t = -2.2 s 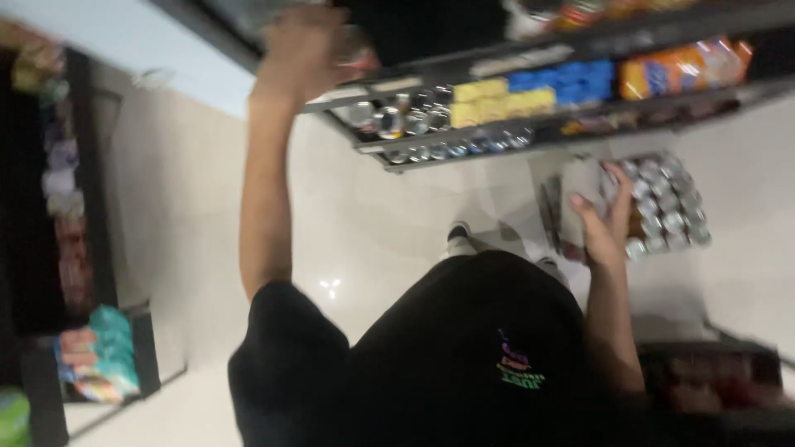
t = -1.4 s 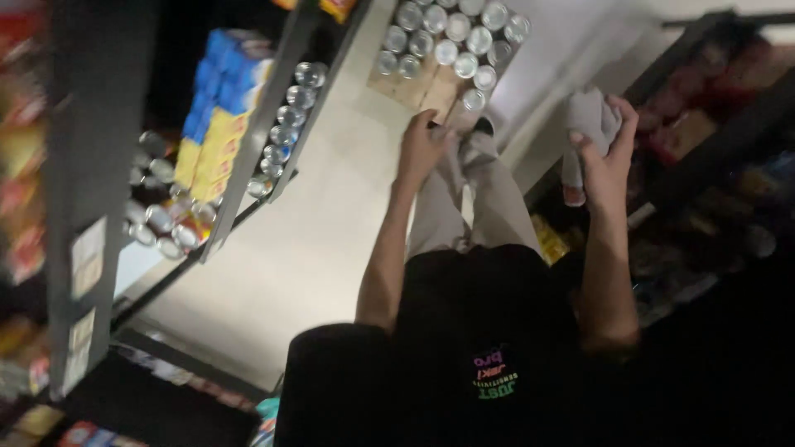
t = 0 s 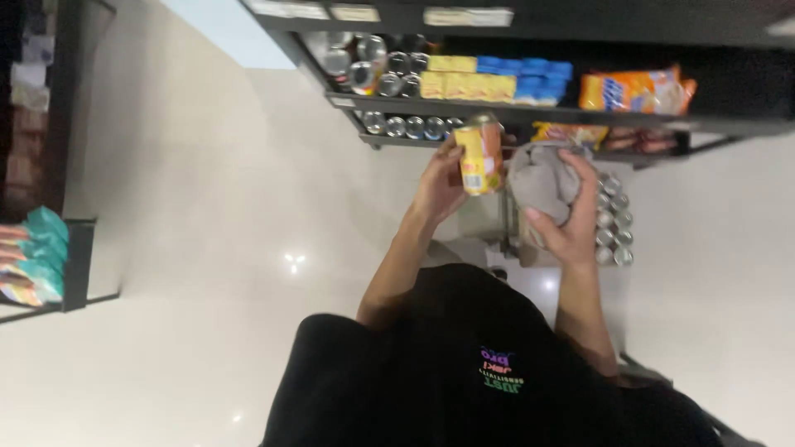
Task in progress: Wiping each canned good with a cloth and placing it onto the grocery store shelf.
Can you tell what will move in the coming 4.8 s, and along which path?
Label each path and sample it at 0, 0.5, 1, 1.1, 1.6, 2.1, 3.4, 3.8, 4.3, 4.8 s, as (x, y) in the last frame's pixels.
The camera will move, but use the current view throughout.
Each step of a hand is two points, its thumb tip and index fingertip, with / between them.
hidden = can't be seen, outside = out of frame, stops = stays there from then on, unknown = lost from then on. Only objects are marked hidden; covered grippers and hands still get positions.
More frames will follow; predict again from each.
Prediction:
gray cloth: (543, 184) (416, 84) (416, 57) (412, 67) (438, 71) (445, 122) (486, 161) (671, 274) (672, 338) (629, 344)
orange and yellow can: (479, 155) (397, 149) (383, 119) (366, 102) (386, 73) outside hidden hidden hidden hidden
left hand: (457, 148)/(483, 129) (387, 127)/(400, 128) (362, 96)/(392, 73) (367, 92)/(372, 57) (370, 34)/(386, 4) outside outside (543, 165)/(550, 162) (576, 255)/(581, 241) (567, 254)/(575, 242)
right hand: (519, 211)/(561, 154) (383, 114)/(423, 78) (387, 81)/(429, 38) (380, 99)/(427, 59) (414, 90)/(460, 40) (436, 133)/(456, 86) (481, 166)/(509, 132) (657, 277)/(707, 269) (666, 330)/(688, 339) (625, 333)/(640, 343)

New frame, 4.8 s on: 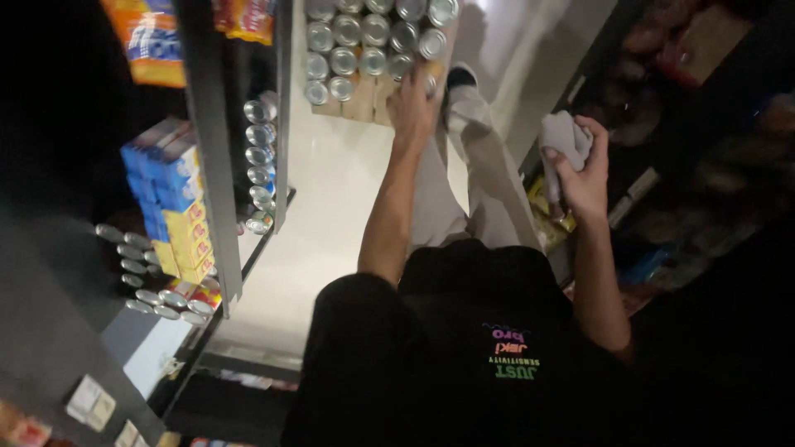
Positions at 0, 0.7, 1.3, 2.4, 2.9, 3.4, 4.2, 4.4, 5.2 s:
gray cloth: (564, 147) (291, 368) outside outside outside (179, 446) (181, 445) (182, 442) (188, 432)
orange and yellow can: hidden hidden hidden (104, 398) (107, 402) (15, 405) hidden hidden (38, 421)
orange and yellow can: (425, 86) (272, 338) outside (72, 413) (74, 409) stops
left hand: (433, 97)/(421, 75) (265, 356)/(241, 330) outside (84, 414)/(54, 422) (99, 415)/(54, 417) (9, 412)/outside (35, 390)/(16, 391) (68, 408)/(52, 399) (86, 394)/(64, 399)
right hand: (545, 149)/(575, 119) (311, 381)/(268, 355) outside (211, 446)/outside outside outside/(148, 445) (197, 446)/(149, 445) (198, 445)/(151, 440) (203, 435)/(159, 430)

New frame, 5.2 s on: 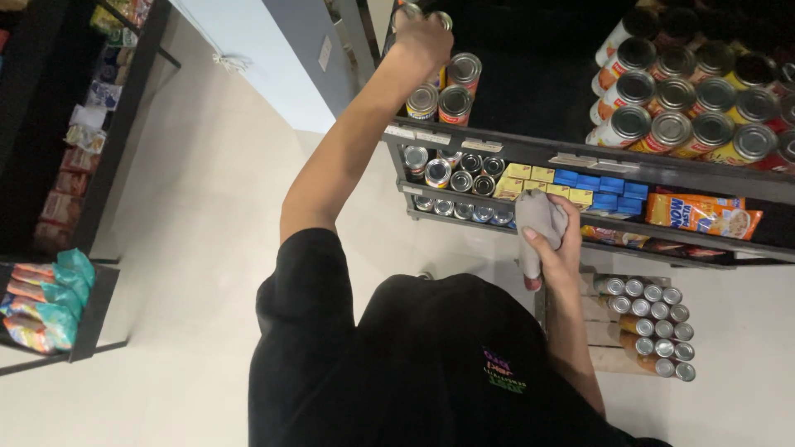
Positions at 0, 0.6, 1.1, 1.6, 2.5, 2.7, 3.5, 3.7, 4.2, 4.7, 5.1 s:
gray cloth: (540, 223) (539, 222) (544, 226) (535, 224) (677, 353) (751, 434) outside outside outside (563, 292) (526, 235)
orange and yellow can: (661, 366) (661, 366) (661, 366) (661, 366) (661, 366) (661, 366) (666, 365) (667, 364) (779, 391) (528, 279) (475, 287)
left hand: (437, 69)/(433, 47) (471, 83)/(469, 55) (461, 81)/(459, 63) (475, 71)/(469, 65) (636, 292)/(664, 275) (671, 354)/(679, 343) (633, 361)/(648, 345) (642, 364)/(669, 351) (758, 357)/(761, 347) (526, 267)/(523, 239) (453, 255)/(474, 222)
right hand: (529, 235)/(550, 198) (529, 234)/(550, 196) (533, 234)/(555, 198) (524, 234)/(545, 199) (656, 352)/(704, 348) (732, 429)/(776, 434) outside outside (764, 420)/outside (529, 317)/(571, 289) (499, 256)/(550, 220)

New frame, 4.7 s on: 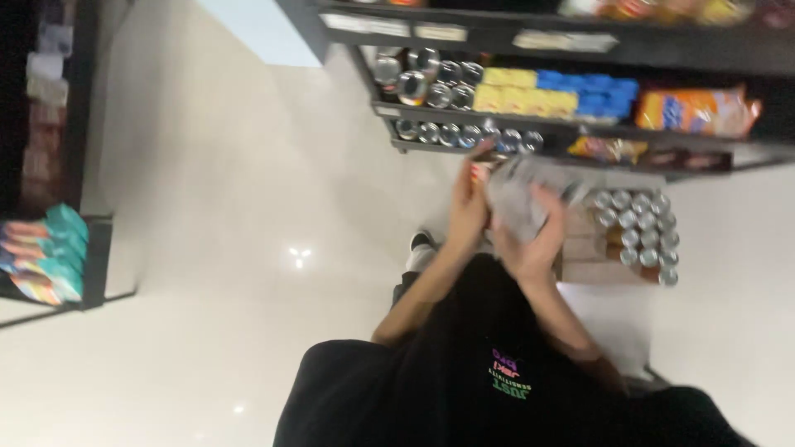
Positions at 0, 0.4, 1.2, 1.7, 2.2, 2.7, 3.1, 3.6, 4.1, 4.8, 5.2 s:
gray cloth: (528, 192) (482, 128) (513, 99) (500, 112) (522, 122) (527, 127) (529, 143) (595, 228) (758, 370) (690, 406) (690, 387)
orange and yellow can: (489, 180) (433, 186) outside outside outside stops
left hand: (488, 169)/(488, 141) (405, 156)/(430, 121) outside outside outside outside outside (544, 148)/(559, 103) (652, 284)/(667, 264) (632, 224)/(661, 220) (626, 216)/(656, 210)
right hand: (492, 221)/(537, 190) (455, 154)/(507, 108) (503, 123)/(535, 63) (491, 132)/(517, 75) (518, 135)/(547, 80) (520, 142)/(548, 89) (523, 157)/(555, 108) (577, 223)/(633, 199) (739, 362)/(786, 369) (684, 402)/(702, 409) (682, 387)/(702, 389)

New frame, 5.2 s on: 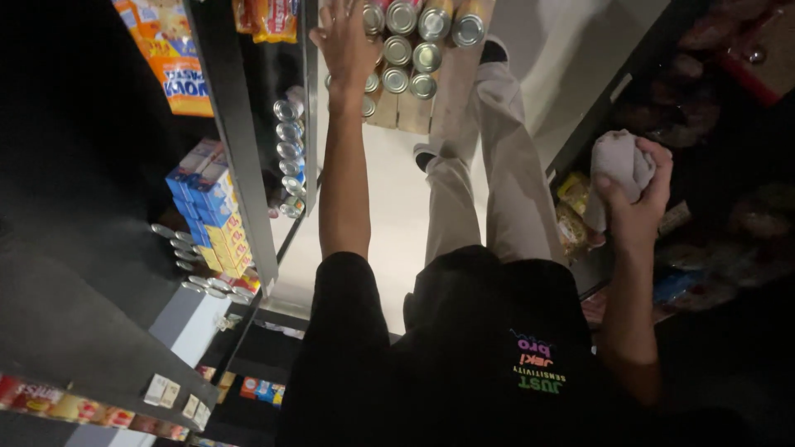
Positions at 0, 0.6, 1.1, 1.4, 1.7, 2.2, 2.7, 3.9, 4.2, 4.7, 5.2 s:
gray cloth: (619, 170) (596, 186) (509, 220) (365, 330) (320, 406) outside outside (225, 427) (226, 433) (257, 418) (366, 355)
orange and yellow can: (424, 86) (431, 94) (414, 197) (326, 312) (296, 374) (272, 434) outside (95, 397) (92, 396) hidden hidden
left hand: (375, 38)/outside (448, 85)/(423, 88) (413, 201)/(394, 185) (304, 317)/(323, 285) (268, 375)/(281, 352) (266, 434)/(254, 421) outside (100, 385)/(81, 385) (91, 389)/(86, 381) (96, 373)/(108, 370) (267, 358)/(248, 350)
right hand: (607, 186)/(638, 147) (587, 197)/(608, 158) (491, 230)/(502, 187) (366, 340)/(343, 310) (325, 410)/(292, 395) outside outside (242, 425)/(198, 429) (240, 431)/(199, 434) (268, 418)/(229, 415) (367, 356)/(353, 347)

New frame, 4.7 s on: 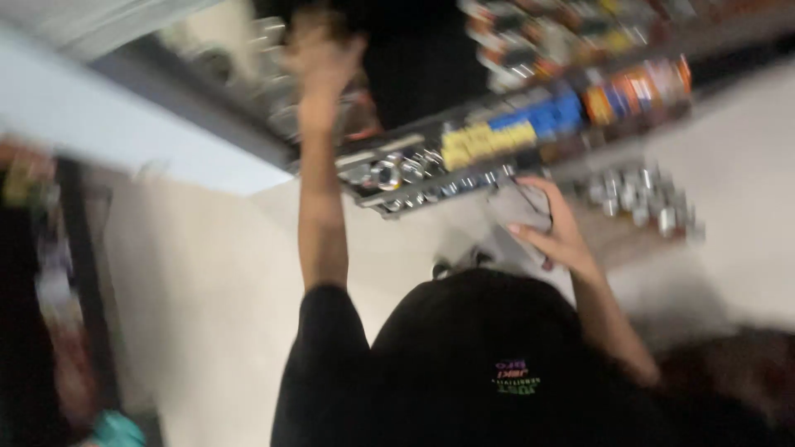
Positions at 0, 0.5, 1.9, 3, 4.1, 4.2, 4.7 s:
gray cloth: (519, 217) (733, 253) (657, 335) (642, 350) (745, 311) outside (679, 201)
orange and yellow can: hidden hidden hidden (652, 195) (746, 198) (718, 212) (612, 201)
left hand: (357, 39)/(333, 50) (619, 193)/(624, 174) unknown
right hand: (516, 231)/(523, 185) (712, 260)/(748, 236) (646, 332)/(663, 331) (630, 348)/(652, 351) (731, 311)/(753, 306) (778, 294)/outside (642, 224)/(688, 189)

